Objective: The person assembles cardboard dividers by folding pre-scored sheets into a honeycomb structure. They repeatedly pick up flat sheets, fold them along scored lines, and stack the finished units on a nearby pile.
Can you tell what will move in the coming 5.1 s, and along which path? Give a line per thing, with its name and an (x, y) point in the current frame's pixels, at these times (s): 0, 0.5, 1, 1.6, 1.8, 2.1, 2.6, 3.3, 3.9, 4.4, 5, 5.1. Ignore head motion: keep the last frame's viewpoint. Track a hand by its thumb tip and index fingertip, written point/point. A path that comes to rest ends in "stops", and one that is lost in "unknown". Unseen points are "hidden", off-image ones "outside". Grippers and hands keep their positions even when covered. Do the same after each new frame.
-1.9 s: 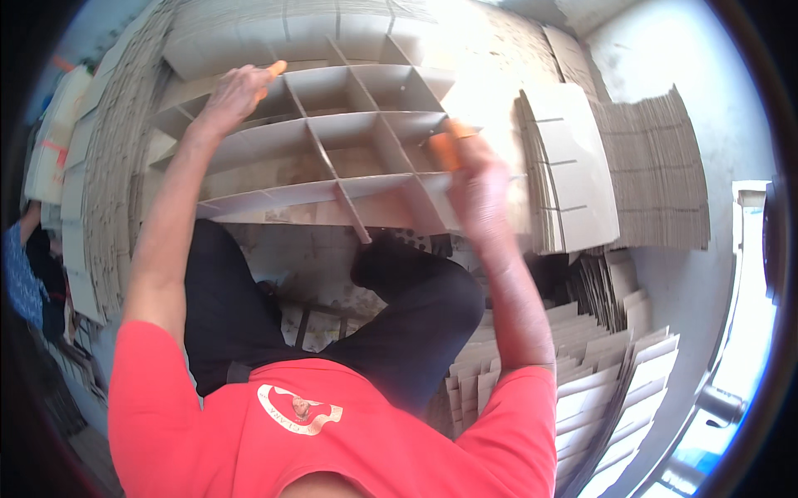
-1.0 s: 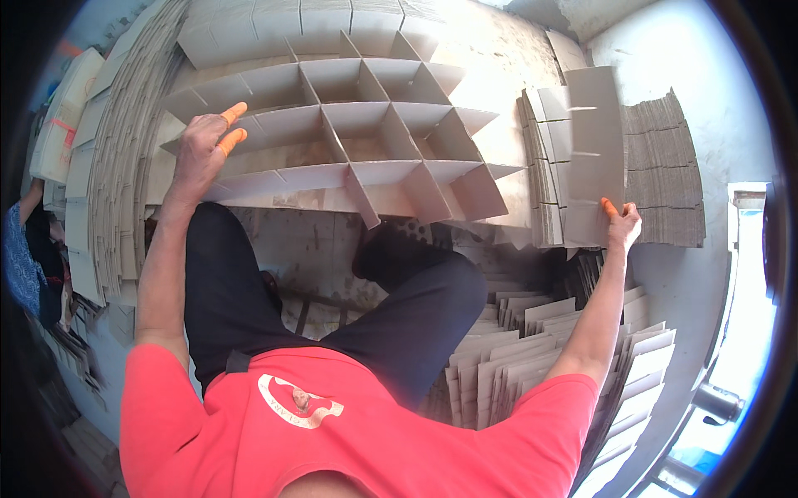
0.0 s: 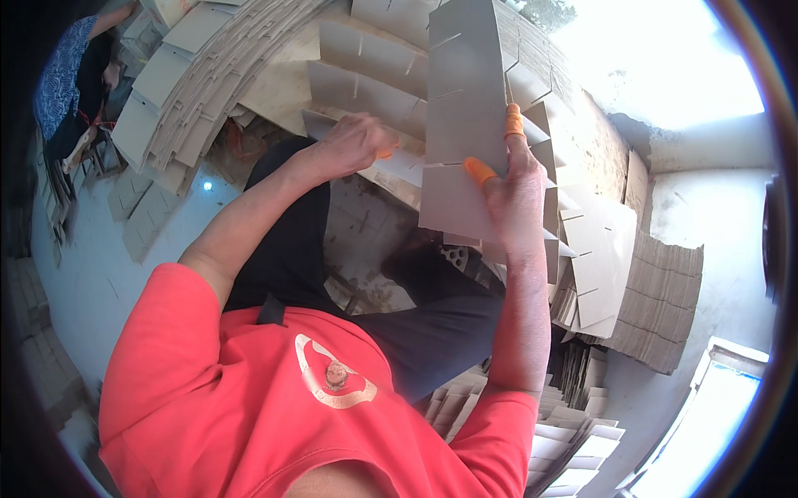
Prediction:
cardboard divider grid: (399, 118) (395, 116) (474, 132) (485, 155) (491, 160) (495, 162) (491, 164) (492, 170) (439, 150) (481, 129) (450, 124) (446, 123)
short slotted cardboard strip: (464, 118) (447, 108) (420, 115) (430, 124) (427, 123) (426, 124) (425, 129) (425, 131) (413, 140) hidden hidden hidden
short slotted cardboard strip: (601, 259) (601, 259) (601, 259) (601, 259) (598, 252) (590, 257) (590, 264) (578, 268) (631, 190) (361, 76) (341, 66) (340, 74)
left hand: (386, 151)/(388, 143) (386, 144)/(396, 141) (393, 149)/(396, 142) (385, 154)/(398, 136) (383, 156)/(397, 134) (384, 151)/(395, 132) (384, 150)/(394, 130) (386, 153)/(395, 132) (341, 132)/(350, 106) (342, 126)/(345, 118) stops
right hand: (477, 166)/(512, 108) (466, 148)/(481, 97) (428, 141)/(441, 116) (589, 225)/(610, 221) (586, 285)/(620, 285) (579, 298)/(617, 288) (580, 312)/(602, 311) (554, 311)/(589, 308) (613, 259)/(636, 242) (432, 134)/(459, 84) (395, 135)/(413, 91) (392, 136)/(407, 91)

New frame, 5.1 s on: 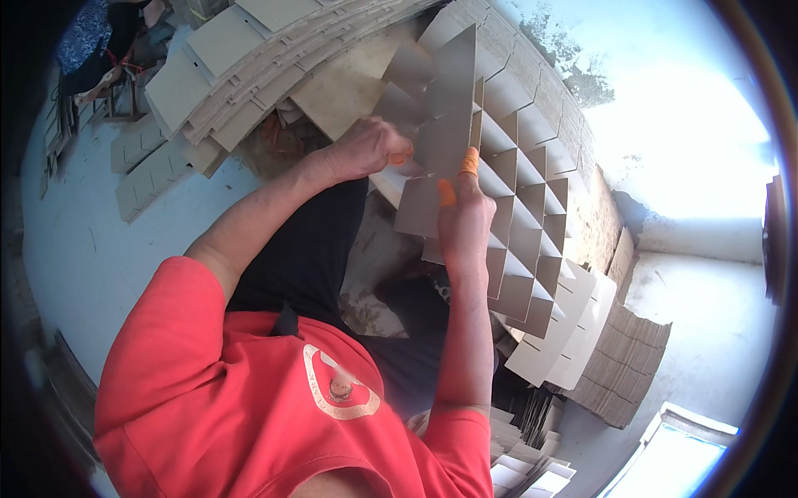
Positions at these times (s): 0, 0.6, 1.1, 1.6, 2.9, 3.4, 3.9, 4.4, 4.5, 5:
cardboard divider grid: (501, 193) (489, 183) (486, 177) (463, 165) (354, 50) (452, 67) (452, 67) hidden hidden hidden
short slotted cardboard strip: (555, 324) (555, 324) (555, 324) (555, 324) (556, 316) (550, 317) (595, 308) (611, 233) (611, 230) (610, 219)
left hand: (395, 153)/(400, 154) (403, 150)/(407, 151) (403, 165)/(424, 142) (449, 142)/(492, 129) (330, 3)/outside (344, 2)/outside (458, 115)/(475, 99) (542, 138)/(559, 133) (546, 137)/(557, 134) (541, 162)/(541, 162)
right hand: (447, 188)/(472, 151) (436, 181)/(450, 153) (444, 181)/(473, 154) (489, 227)/(506, 211) (558, 332)/(577, 332) (541, 344)/(564, 353) (580, 330)/(586, 329) (590, 256)/(609, 262) (591, 253)/(609, 258) (588, 242)/(603, 245)

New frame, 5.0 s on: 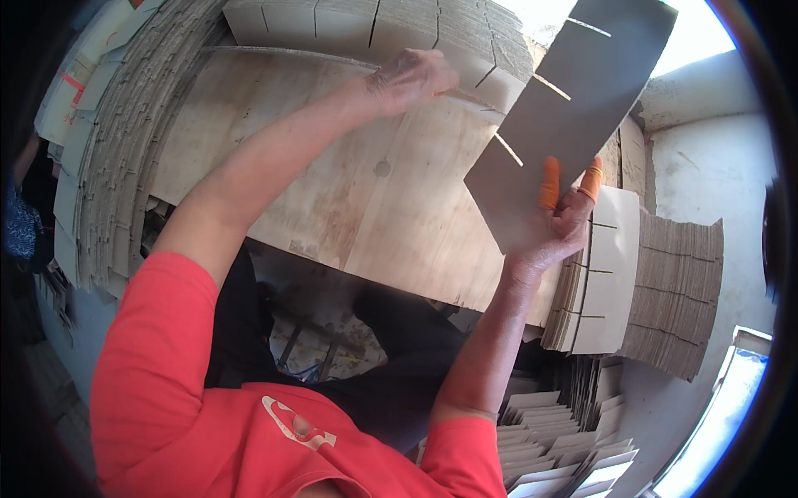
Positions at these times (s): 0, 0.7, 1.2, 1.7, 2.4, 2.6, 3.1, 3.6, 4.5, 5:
short slotted cardboard strip: (571, 118) (573, 125) (573, 123) (562, 123) (548, 119) (536, 118) (536, 114) (524, 101) (522, 123) (519, 128)
long slotted cardboard strip: (355, 65) (356, 46) (358, 71) (351, 110) (348, 154) (340, 171) (363, 191) (360, 184) (375, 214) (397, 216)
long slotted cardboard strip: hidden hidden (366, 47) (366, 47) (366, 47) (366, 47) (366, 47) (352, 44) (374, 100) (413, 142)
left hand: (437, 86)/(436, 87) (430, 52)/(438, 49) (438, 87)/(437, 87) (437, 126)/(440, 124) (437, 173)/(443, 171) (436, 189)/(442, 185) (469, 125)/(465, 87) (434, 51)/(445, 48) (477, 122)/(478, 112) (442, 57)/(449, 32)
right hand: (554, 170)/(580, 165) (558, 176)/(580, 176) (552, 176)/(570, 179) (541, 175)/(583, 162) (526, 178)/(575, 154) (521, 177)/(563, 153) (514, 180)/(554, 156) (491, 177)/(550, 151) (499, 188)/(540, 155) (500, 201)/(539, 168)

